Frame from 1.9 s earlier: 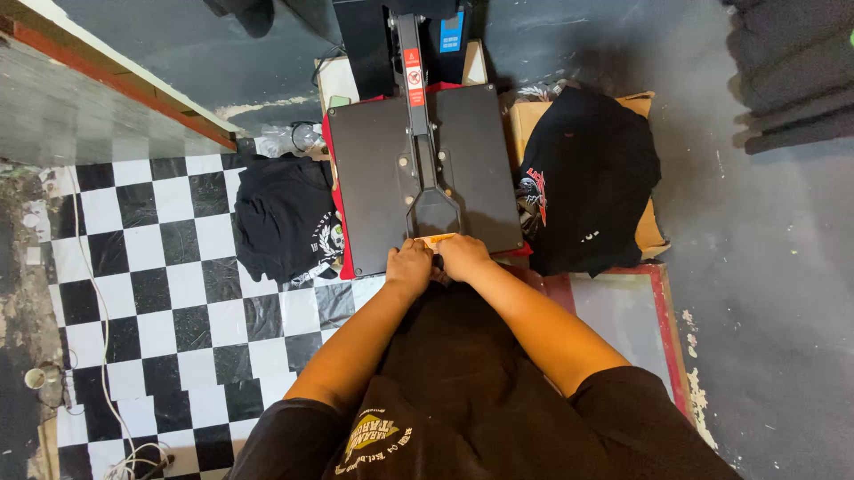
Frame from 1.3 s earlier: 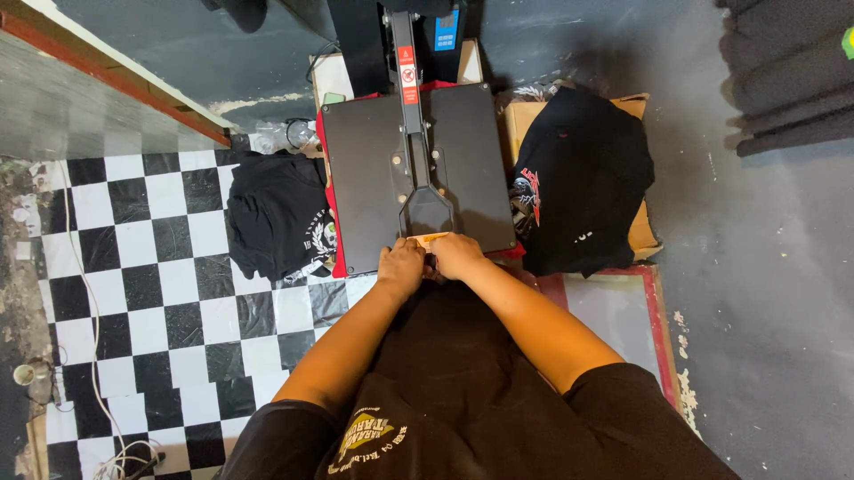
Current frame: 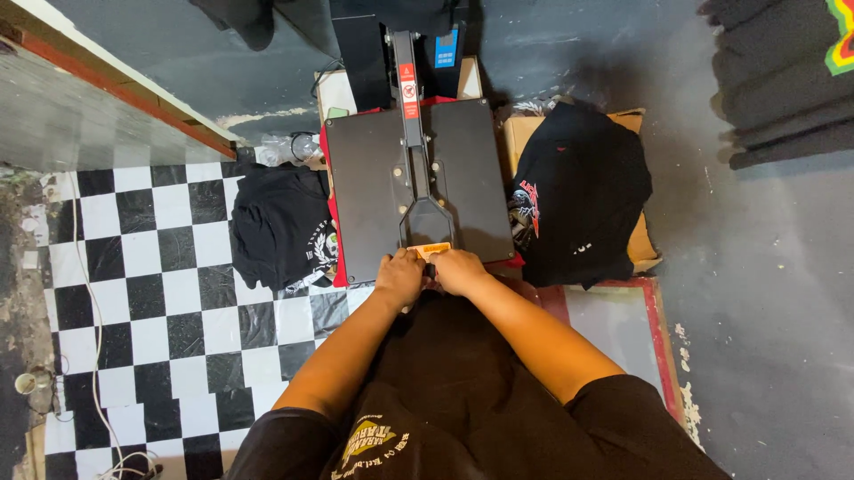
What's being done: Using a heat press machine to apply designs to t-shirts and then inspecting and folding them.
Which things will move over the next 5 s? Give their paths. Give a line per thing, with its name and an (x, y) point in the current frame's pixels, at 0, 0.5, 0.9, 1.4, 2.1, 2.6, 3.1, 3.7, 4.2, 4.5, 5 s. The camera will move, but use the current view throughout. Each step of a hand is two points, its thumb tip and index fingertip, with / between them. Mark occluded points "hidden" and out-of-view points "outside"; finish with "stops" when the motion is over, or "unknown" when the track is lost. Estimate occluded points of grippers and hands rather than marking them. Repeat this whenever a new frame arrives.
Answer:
black heat press lid with lever handle: (420, 189) (419, 187) (420, 186) (417, 167) (413, 142) (419, 147) stops
red t-shirt with Santana print: (335, 229) (335, 229) (335, 229) (335, 229) (335, 229) (335, 229) (335, 229) (335, 229) (411, 254) (410, 242) (405, 242)
left hand: (424, 279)/(421, 267) (418, 268)/(419, 264) (423, 280)/(419, 268) (425, 262)/(416, 239) outside (329, 51)/outside (384, 265)/(386, 248) (406, 268)/(397, 251) (357, 303)/(340, 286) (337, 298)/(330, 304) (331, 294)/(322, 296)
right hand: (438, 280)/(437, 268) (438, 278)/(436, 264) (439, 283)/(436, 268) (446, 259)/(442, 236) outside (417, 57)/outside (449, 243)/(443, 230) (434, 270)/(441, 246) (480, 287)/(500, 269) (487, 281)/(499, 274) (483, 277)/(494, 276)

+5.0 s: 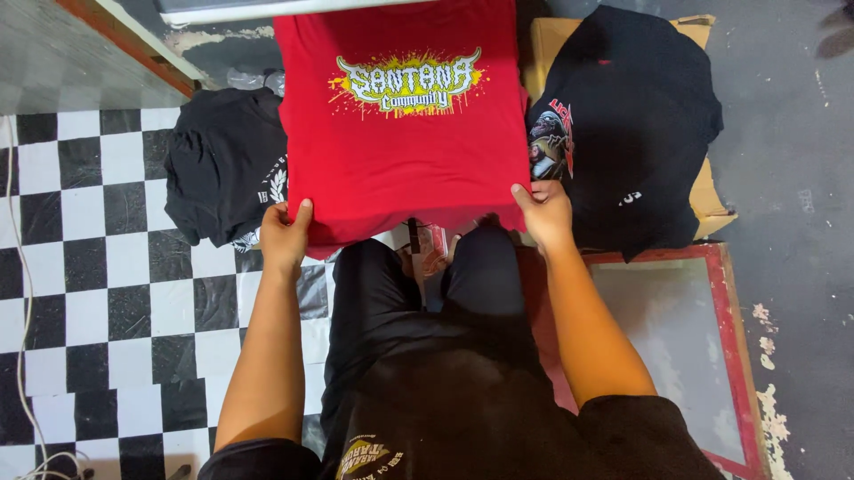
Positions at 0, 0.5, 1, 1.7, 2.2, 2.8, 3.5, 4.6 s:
red t-shirt with Santana print: (407, 120) (413, 125) (434, 118) (505, 138) (472, 186) (440, 95) hidden hidden
left hand: (308, 200)/(298, 206) (314, 232)/(298, 236) (268, 207)/(270, 206) (315, 244)/(318, 238) (301, 231)/(307, 223) (237, 192)/(235, 196) (55, 51)/(82, 94) unknown
right hand: (514, 186)/(528, 189) (521, 220)/(530, 218) (565, 202)/(578, 200) (662, 226)/(665, 222) (581, 205)/(579, 183) (611, 164)/(623, 141) (673, 65)/(675, 37) outside

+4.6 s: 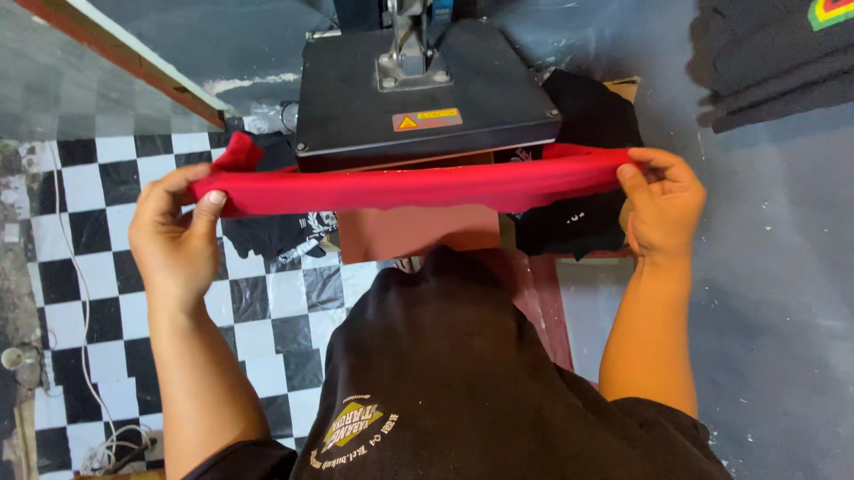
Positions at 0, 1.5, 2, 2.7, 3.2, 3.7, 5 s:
red t-shirt with Santana print: (416, 187) (406, 213) (412, 217) (419, 228) (426, 214) (467, 199) (430, 202)
left hand: (219, 197)/(206, 173) (208, 210)/(199, 203) (307, 212)/(298, 210) (416, 205)/(416, 193) (416, 226)/(432, 191) (380, 211)/(376, 190) (356, 182)/(350, 175)
right hand: (625, 174)/(637, 156) (608, 195)/(612, 184) (534, 199)/(538, 192) (419, 208)/(424, 189) (417, 207)/(430, 184) (497, 195)/(500, 176) (520, 184)/(520, 174)

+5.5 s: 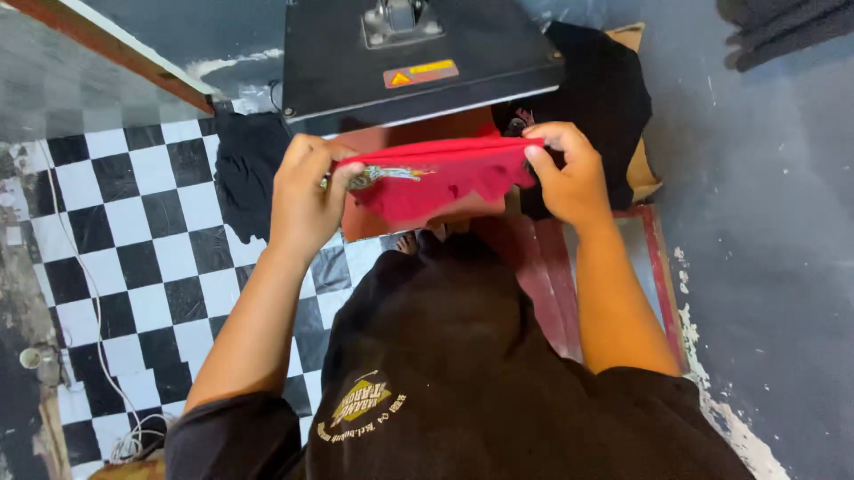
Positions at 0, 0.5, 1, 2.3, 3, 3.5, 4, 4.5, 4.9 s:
red t-shirt with Santana print: (435, 180) (435, 175) (438, 207) (567, 204) (599, 216) (654, 95) (591, 95) stops
left hand: (363, 163)/(355, 162) (355, 160)/(338, 154) (368, 198)/(365, 193) (584, 144)/(588, 137) (639, 142)/(638, 135) (685, 68)/(699, 59) (559, 172)/(556, 151) (487, 208)/(480, 200) (404, 228)/(401, 226)
right hand: (526, 149)/(527, 141) (536, 156)/(536, 145) (539, 204)/(535, 188) (709, 188)/(713, 175) (740, 215)/(735, 205) (769, 151)/(777, 139) (635, 214)/(629, 206) (576, 196)/(567, 192) (482, 205)/(474, 203)

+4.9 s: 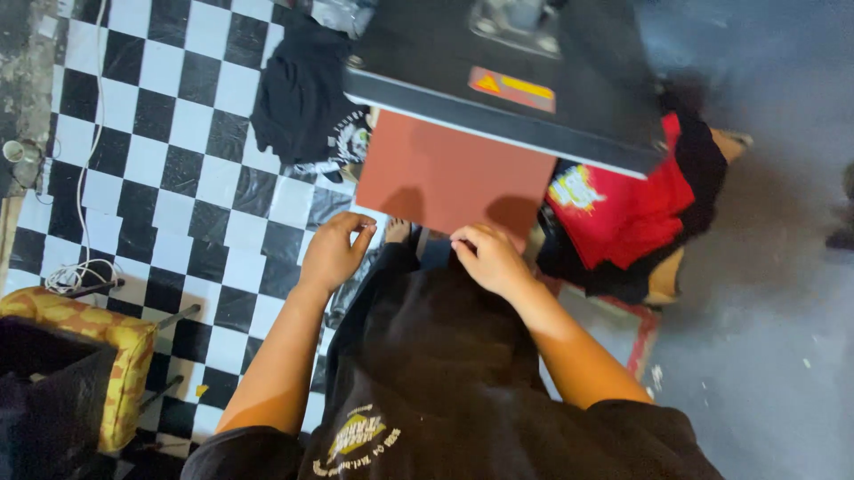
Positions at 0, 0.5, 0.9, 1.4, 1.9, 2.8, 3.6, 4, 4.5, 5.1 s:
black t-shirt with skull and wreath print: (310, 96) (310, 96) (310, 96) (287, 74) (267, 141) (404, 200) (412, 192) (426, 193) (421, 204) (411, 204)
left hand: (371, 229)/(370, 225) (311, 179)/(310, 179) (308, 150)/(301, 138) (273, 117)/(274, 113) (210, 121)/(210, 113) (385, 209)/(392, 210) (276, 148)/(285, 147) (400, 242)/(397, 213) (411, 220)/(418, 225) (411, 185)/(420, 198)
right hand: (459, 247)/(453, 241) (351, 175)/(347, 170) (323, 161)/(320, 155) (313, 152)/(308, 134) (287, 173)/(279, 138) (401, 208)/(421, 155) (509, 222)/(526, 197) (470, 213)/(489, 197) (456, 214)/(475, 197) (436, 229)/(451, 160)

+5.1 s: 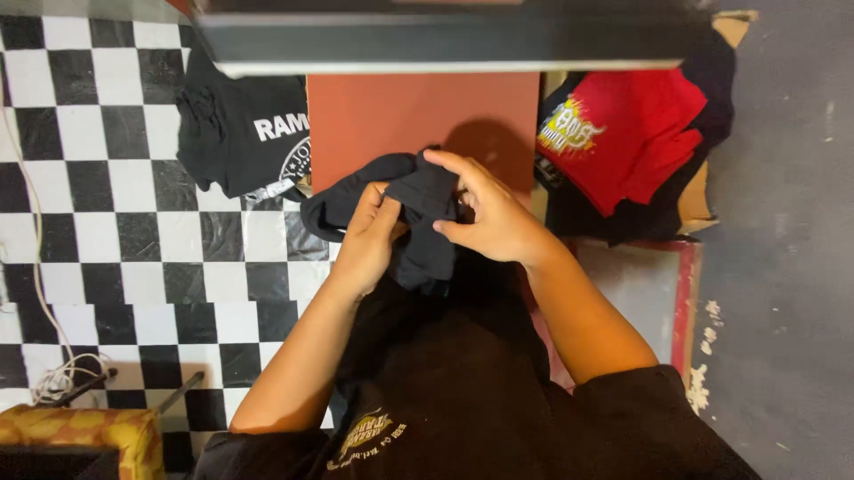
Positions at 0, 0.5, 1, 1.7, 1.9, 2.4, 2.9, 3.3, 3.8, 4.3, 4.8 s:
black t-shirt with skull and wreath print: (398, 211) (487, 178) (505, 151) (518, 173) (400, 165) (295, 71) (300, 117) (313, 133) (341, 129) (366, 97) (291, 19)
left hand: (392, 192)/(405, 202) (455, 149)/(470, 162) outside/(312, 24) (582, 59)/(565, 81) outside (66, 18)/outside outside (156, 125)/(135, 77) (285, 120)/(283, 64) (273, 138)/(285, 73) (256, 18)/outside
right hand: (434, 229)/(427, 151) (496, 216)/(483, 93) (622, 130)/(619, 47) (479, 180)/(459, 87) (449, 166)/(444, 157) (382, 92)/(368, 68) (408, 178)/(421, 146) (458, 137)/(456, 101) (400, 162)/(409, 108) (457, 25)/(463, 6) (370, 152)/(383, 56)

